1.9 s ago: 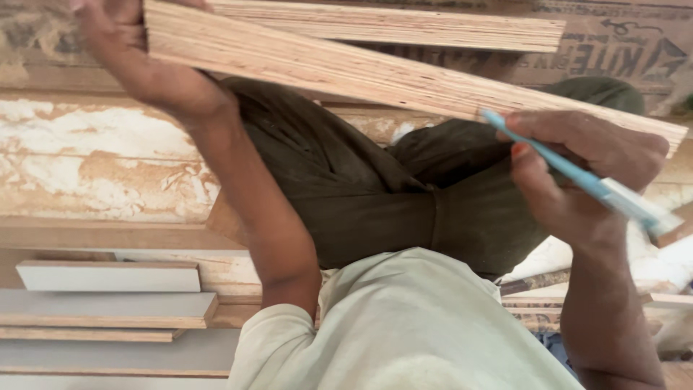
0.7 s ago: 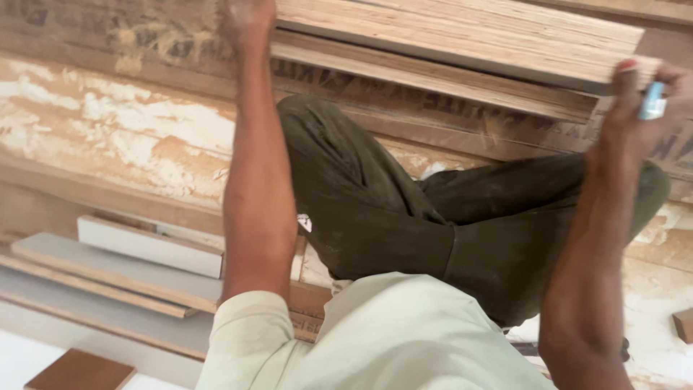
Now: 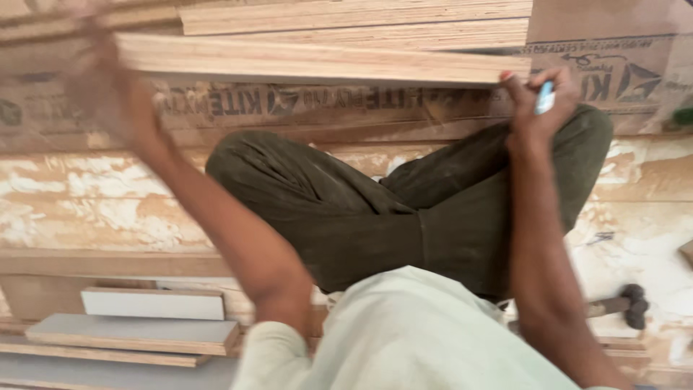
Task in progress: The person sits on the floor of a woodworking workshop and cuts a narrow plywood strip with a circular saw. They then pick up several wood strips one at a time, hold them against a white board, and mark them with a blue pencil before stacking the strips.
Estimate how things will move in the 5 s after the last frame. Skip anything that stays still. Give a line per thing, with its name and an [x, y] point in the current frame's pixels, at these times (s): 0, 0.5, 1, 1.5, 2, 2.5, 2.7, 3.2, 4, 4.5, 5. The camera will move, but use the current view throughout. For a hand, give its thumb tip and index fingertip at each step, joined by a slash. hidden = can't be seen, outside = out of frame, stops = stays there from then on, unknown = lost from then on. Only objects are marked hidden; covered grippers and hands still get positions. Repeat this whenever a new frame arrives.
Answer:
blue pencil: [545, 97] [447, 128] [222, 132] [500, 119] [553, 148] [460, 151] [488, 156] [330, 142] [454, 119] [530, 90] [453, 118]
laminated plywood strip: [319, 63] [322, 69] [336, 61] [316, 80] [320, 132] [322, 128] [320, 92] [289, 133] [289, 148] [314, 119] [313, 148]
left hand: [97, 39]/[70, 40] [101, 102]/[107, 63] [134, 84]/[158, 51] [126, 73]/[149, 69] [67, 109]/[117, 138] [69, 121]/[134, 164] [105, 104]/[145, 85] [97, 121]/[161, 160] [113, 152]/[125, 171] [115, 118]/[155, 134] [65, 171]/[149, 204]
right hand: [508, 69]/[535, 80] [446, 109]/[446, 110] [220, 133]/[212, 124] [475, 119]/[522, 80] [503, 124]/[533, 117] [427, 142]/[438, 125] [474, 144]/[448, 132] [301, 155]/[292, 116] [439, 116]/[437, 93] [523, 65]/[529, 67] [413, 156]/[417, 102]

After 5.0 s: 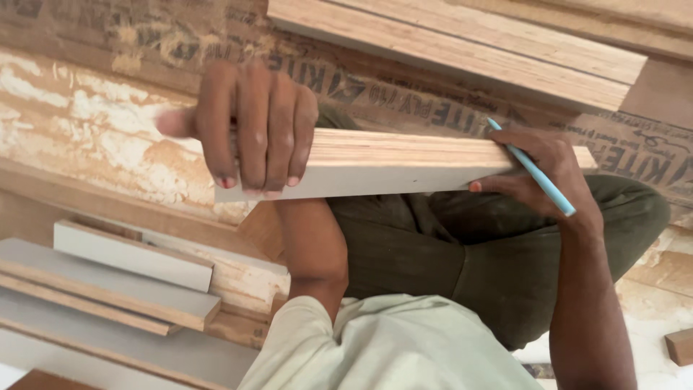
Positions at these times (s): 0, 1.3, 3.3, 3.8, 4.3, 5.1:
blue pencil: [531, 167] [494, 179] hidden hidden [602, 138] [562, 148]
laminated plywood strip: [401, 160] [370, 115] hidden [459, 69] [443, 79] [401, 86]
left hand: [147, 115]/[221, 175] [154, 82]/[221, 18] unknown
right hand: [474, 191]/[496, 139] [446, 141]/[444, 127] unknown

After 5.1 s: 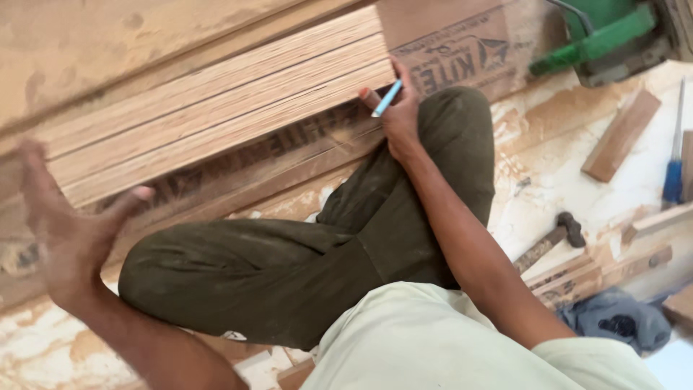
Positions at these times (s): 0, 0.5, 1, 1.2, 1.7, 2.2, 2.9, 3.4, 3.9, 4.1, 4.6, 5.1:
blue pencil: [387, 99] [368, 113] [383, 303] outside outside [403, 203] [425, 181] [422, 153] [419, 137] [416, 151] [408, 133] [396, 140]
laminated plywood strip: [233, 141] [249, 118] [236, 118] stops
right hand: [361, 90]/[385, 58] [360, 96]/[376, 85] outside outside outside [358, 216]/[365, 202] [395, 160]/[400, 157] [401, 130]/[391, 128] [388, 118]/[387, 116] [390, 136]/[387, 126] [383, 121]/[387, 123] [373, 126]/[377, 130]

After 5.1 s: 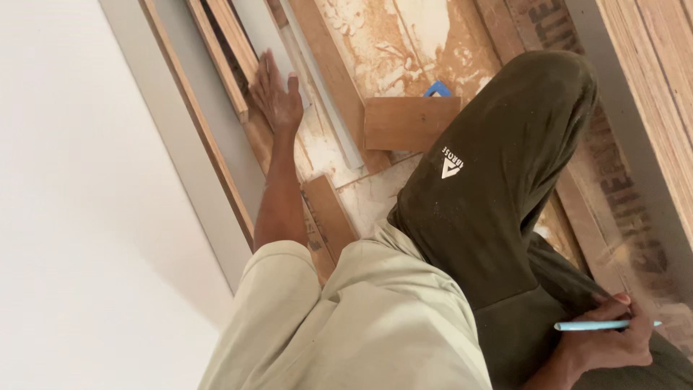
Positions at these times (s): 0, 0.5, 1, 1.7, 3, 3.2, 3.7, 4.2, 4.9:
blue pencil: [606, 325] [606, 332] [582, 341] [453, 271] outside [579, 387] [490, 200] [551, 380] [652, 342]
laminated plywood strip: [247, 43] [261, 63] [264, 56] [344, 148] [645, 258] [638, 241] outside outside [659, 244]
thin plywood strip: [219, 60] [221, 69] [217, 29] stops
left hand: [291, 65]/[262, 41] [287, 89]/[243, 72] [274, 106]/[265, 102] [309, 161]/[358, 138] [559, 200]/[554, 164] [546, 198]/[547, 178] [456, 202]/[489, 186] [543, 207]/[550, 167] [558, 212]/[554, 190]
right hand: [629, 302]/[614, 302] [626, 309]/[613, 310] [599, 305]/[590, 302] [417, 234]/[447, 205] [591, 372]/[620, 385] [589, 334]/[631, 347] [497, 158]/[513, 176] [578, 349]/[568, 380] [619, 289]/[652, 273]

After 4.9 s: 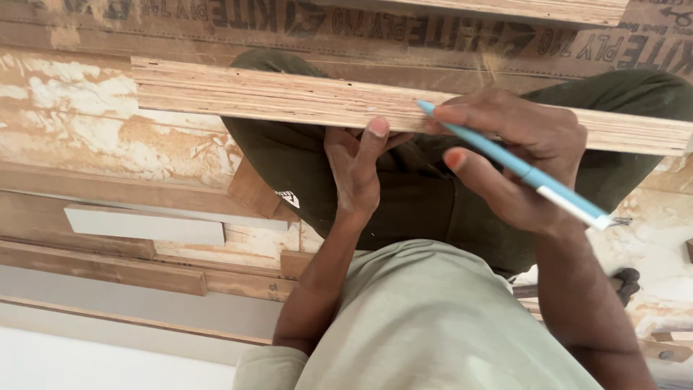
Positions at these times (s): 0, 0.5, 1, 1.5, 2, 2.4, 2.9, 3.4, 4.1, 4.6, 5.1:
blue pencil: [511, 163] [510, 158] [688, 192] [664, 95] [653, 49] [617, 54] [620, 36] [650, 21] [640, 249] [637, 234] [637, 234]
laminated plywood strip: [406, 108] [406, 109] [387, 111] [444, 43] [414, 40] [417, 23] [439, 24] [444, 7] [451, 11] stops
brown wooden block: [690, 249] [690, 249] [690, 249] [690, 249] [690, 249] [690, 249] [690, 249] [690, 249] [690, 249] outside [686, 240]
left hand: [377, 121]/[371, 93] [378, 121]/[376, 95] [367, 123]/[345, 80] [343, 56]/[361, 29] [320, 35]/[326, 28] [380, 4]/[362, 59] [424, 54]/outside [423, 43]/outside [440, 45]/outside outside outside
right hand: [450, 149]/[447, 114] [454, 130]/[446, 112] [569, 169]/[560, 149] outside [580, 43]/[633, 37] [538, 44]/[581, 45] [531, 44]/outside [556, 24]/outside [594, 224]/[605, 227] [666, 228]/outside [688, 260]/outside

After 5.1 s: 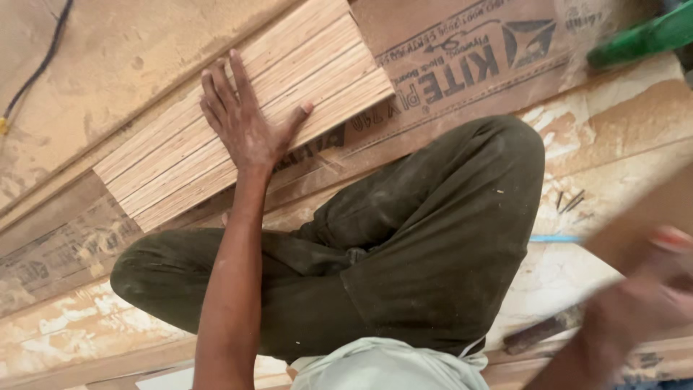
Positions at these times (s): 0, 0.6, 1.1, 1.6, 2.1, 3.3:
brown wooden block: [644, 220] [403, 61] [405, 68] [405, 59] [401, 60] [395, 58]
right hand: [664, 243]/outside [421, 58]/[434, 14] [430, 50]/[428, 42] [418, 51]/[420, 30] [412, 61]/[423, 26] [403, 60]/[414, 21]

